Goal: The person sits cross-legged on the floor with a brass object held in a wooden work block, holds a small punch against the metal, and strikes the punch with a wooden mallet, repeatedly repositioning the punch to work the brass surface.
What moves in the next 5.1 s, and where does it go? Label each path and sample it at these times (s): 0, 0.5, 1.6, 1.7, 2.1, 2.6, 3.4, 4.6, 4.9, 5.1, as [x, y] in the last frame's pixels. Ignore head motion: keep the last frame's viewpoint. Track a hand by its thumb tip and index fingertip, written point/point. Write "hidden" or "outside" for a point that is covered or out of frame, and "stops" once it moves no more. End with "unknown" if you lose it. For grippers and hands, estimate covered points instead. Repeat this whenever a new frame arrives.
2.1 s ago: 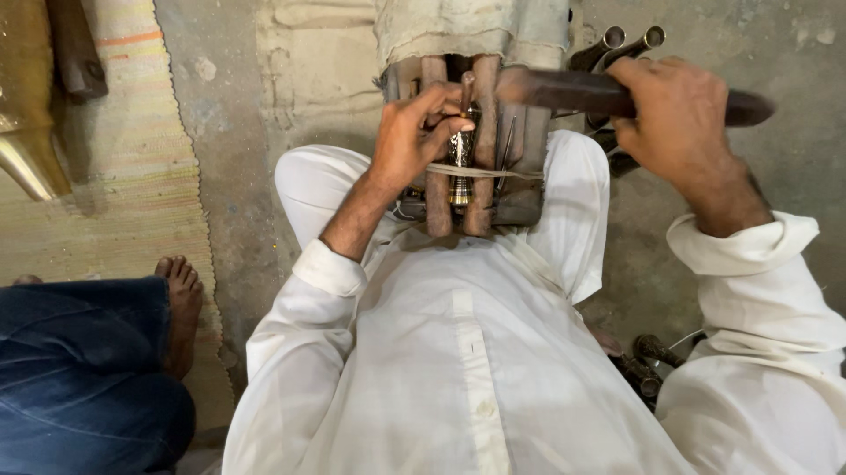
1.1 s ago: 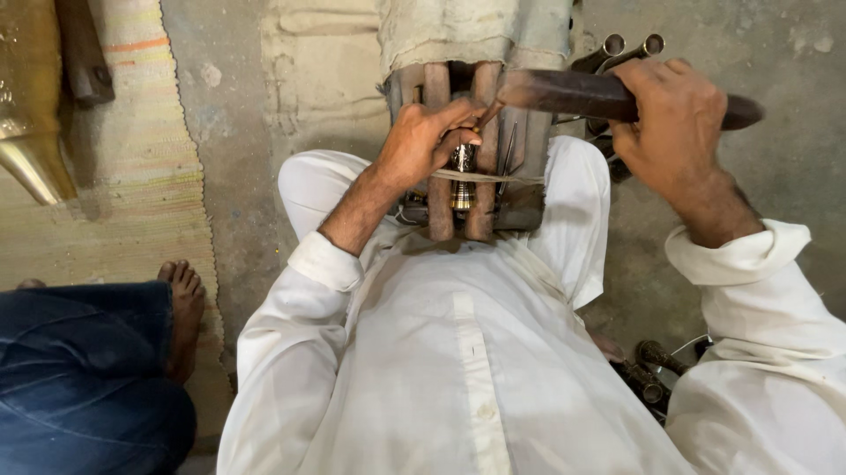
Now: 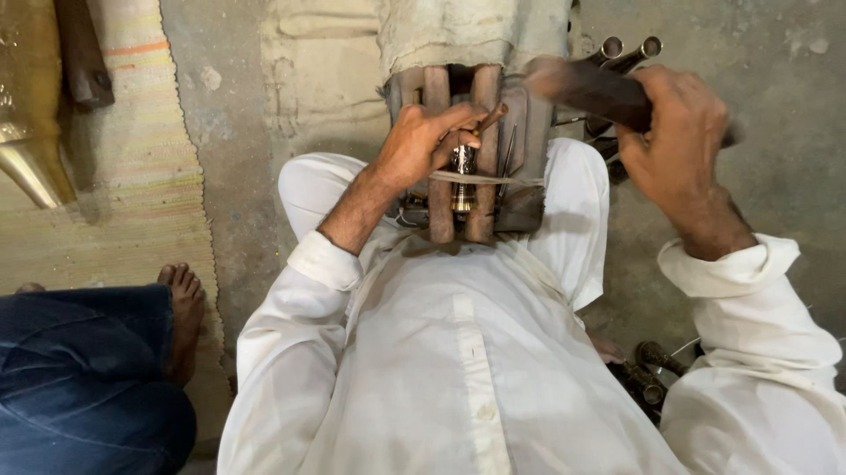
dark wooden mallet stick: [628, 102] [611, 113] [605, 137] [613, 133] [611, 146] [615, 150] [629, 145] [610, 166] [582, 170] [551, 196]
small engraving punch: [486, 121] [493, 121] [495, 125] [497, 125] [496, 129] [495, 133] [497, 137] [501, 133] [498, 108] [505, 118]
left hand: [468, 138]/[483, 111] [483, 140]/[488, 109] [477, 141]/[491, 114] [480, 142]/[491, 115] [480, 144]/[491, 120] [476, 142]/[494, 122] [464, 138]/[494, 123] [471, 140]/[497, 124] [486, 133]/[494, 102] [490, 140]/[501, 109]
right hand: [627, 117]/[633, 97] [587, 129]/[615, 98] [585, 151]/[609, 130] [603, 147]/[623, 122] [605, 156]/[613, 129] [614, 163]/[617, 134] [619, 159]/[637, 133] [606, 184]/[612, 152] [573, 182]/[563, 171] [538, 212]/[536, 195]

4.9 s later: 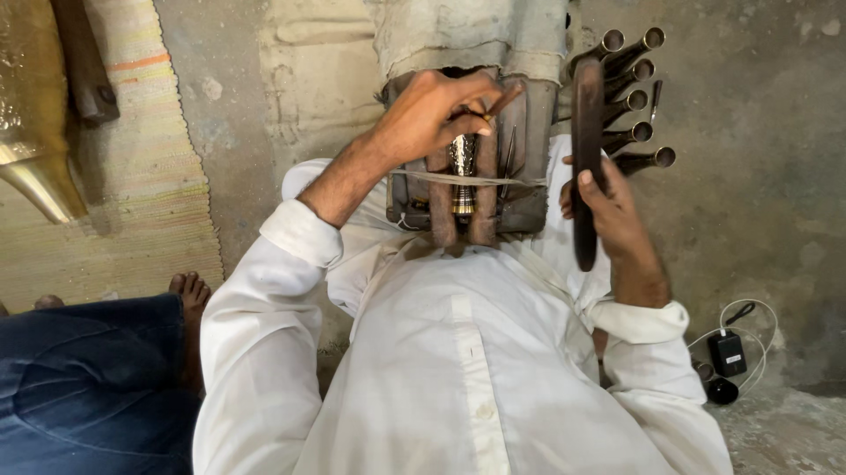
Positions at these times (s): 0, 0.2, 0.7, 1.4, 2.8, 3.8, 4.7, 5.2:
dark wooden mallet stick: [587, 162] [556, 190] [602, 144] [605, 148] [592, 167] [569, 131] [534, 62] [566, 51]
small engraving punch: [500, 104] [507, 113] [508, 115] [509, 119] [506, 126] [439, 73] [440, 119] [436, 128]
left hand: [489, 130]/[496, 98] [493, 137]/[503, 105] [493, 139]/[505, 104] [490, 139]/[505, 108] [489, 143]/[499, 120] [447, 101]/[440, 71] [459, 128]/[435, 115] [457, 131]/[436, 123]
right hand: [578, 175]/[568, 164] [544, 207]/[541, 189] [578, 164]/[605, 137] [582, 164]/[609, 139] [588, 189]/[598, 157] [540, 152]/[557, 132] [521, 104]/[524, 77] [554, 58]/[546, 44]

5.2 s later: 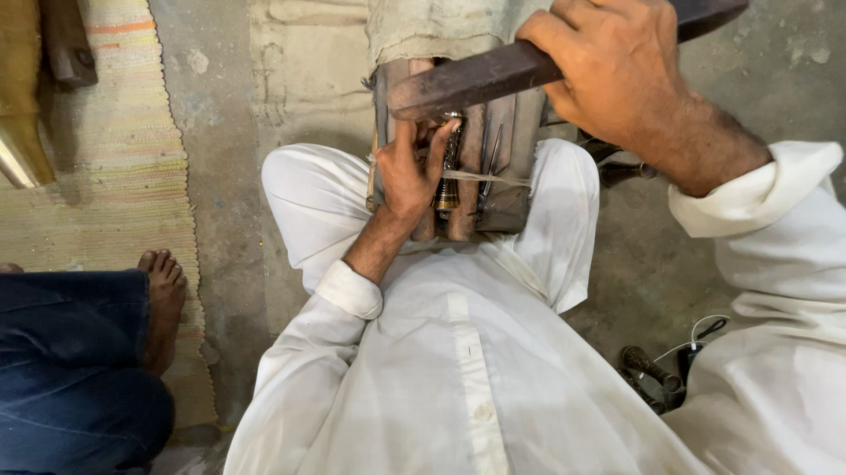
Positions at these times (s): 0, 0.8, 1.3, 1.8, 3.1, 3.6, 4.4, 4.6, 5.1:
dark wooden mallet stick: [562, 55] [583, 28] [582, 30] [586, 38] [620, 67] [518, 78] [468, 93] [510, 114] [460, 95]
small engraving punch: [428, 121] [426, 109] [433, 111] [429, 118] [433, 138] [374, 113] [399, 137] [410, 126] [399, 108]
left hand: [449, 127]/[428, 117] [449, 122]/[428, 109] [450, 120]/[429, 106] [449, 120]/[429, 110] [452, 139]/[436, 135] [404, 128]/[379, 112] [412, 162]/[399, 139] [423, 154]/[408, 123] [419, 139]/[407, 109]
right hand: [550, 61]/[543, 46] [586, 35]/[577, 20] [591, 41]/[581, 29] [595, 49]/[581, 39] [609, 71]/[592, 54] [496, 113]/[514, 90] [449, 126]/[471, 98] [484, 146]/[492, 131] [441, 129]/[459, 92]

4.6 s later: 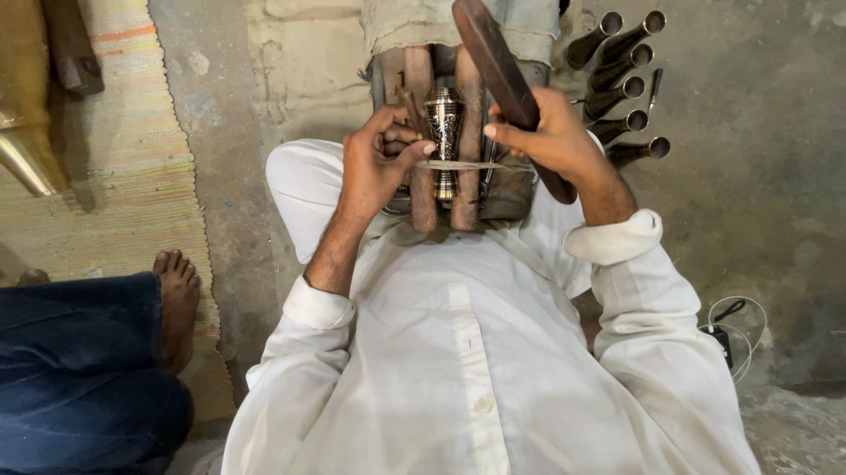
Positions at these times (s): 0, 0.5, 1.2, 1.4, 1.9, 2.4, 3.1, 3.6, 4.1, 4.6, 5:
dark wooden mallet stick: [516, 99] [464, 82] [514, 92] [552, 119] [597, 94] [607, 60] [592, 68] [592, 64] [605, 41] [596, 69] [606, 72]
small engraving punch: [415, 116] [403, 99] [461, 117] [467, 121] [467, 122] [470, 115] [456, 122] [462, 116] [456, 117] [459, 122] [462, 124]
left hand: [429, 145]/[413, 113] [424, 129]/[411, 99] [460, 144]/[459, 106] [466, 150]/[464, 111] [465, 147]/[459, 112] [466, 145]/[458, 109] [457, 148]/[453, 110] [463, 143]/[455, 106] [459, 147]/[453, 108] stops
right hand: [490, 133]/[498, 118] [447, 118]/[463, 79] [501, 129]/[498, 96] [534, 148]/[547, 118] [596, 107]/[591, 76] [596, 93]/[599, 70] [585, 89]/[587, 66] [597, 86]/[601, 65] [581, 84]/[594, 54] [594, 78]/[593, 52] [596, 82]/[594, 59]

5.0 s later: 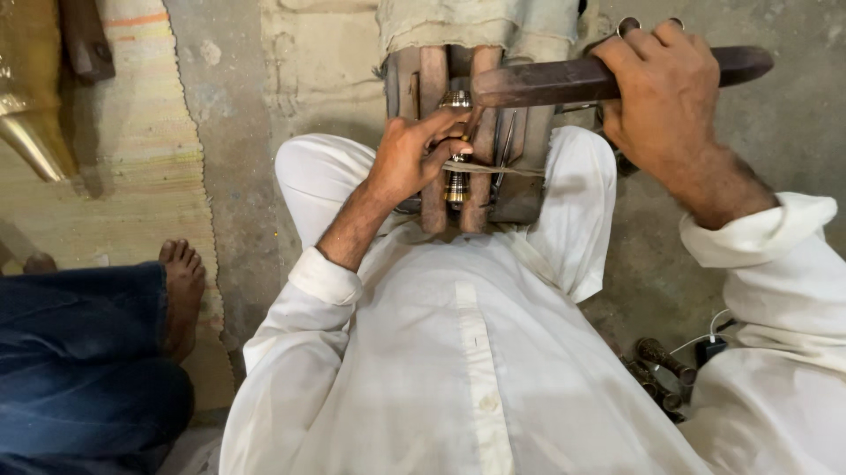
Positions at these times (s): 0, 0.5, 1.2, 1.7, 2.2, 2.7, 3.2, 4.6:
dark wooden mallet stick: [619, 77] [618, 81] [626, 51] [600, 91] [596, 50] [619, 41] [603, 35] [616, 72]
right hand: [608, 87]/[607, 63] [612, 96]/[608, 68] [624, 81]/[628, 52] [586, 113]/[592, 77] [592, 55]/[588, 42] [606, 59]/[600, 29] [606, 59]/[600, 34] [606, 71]/[598, 57]

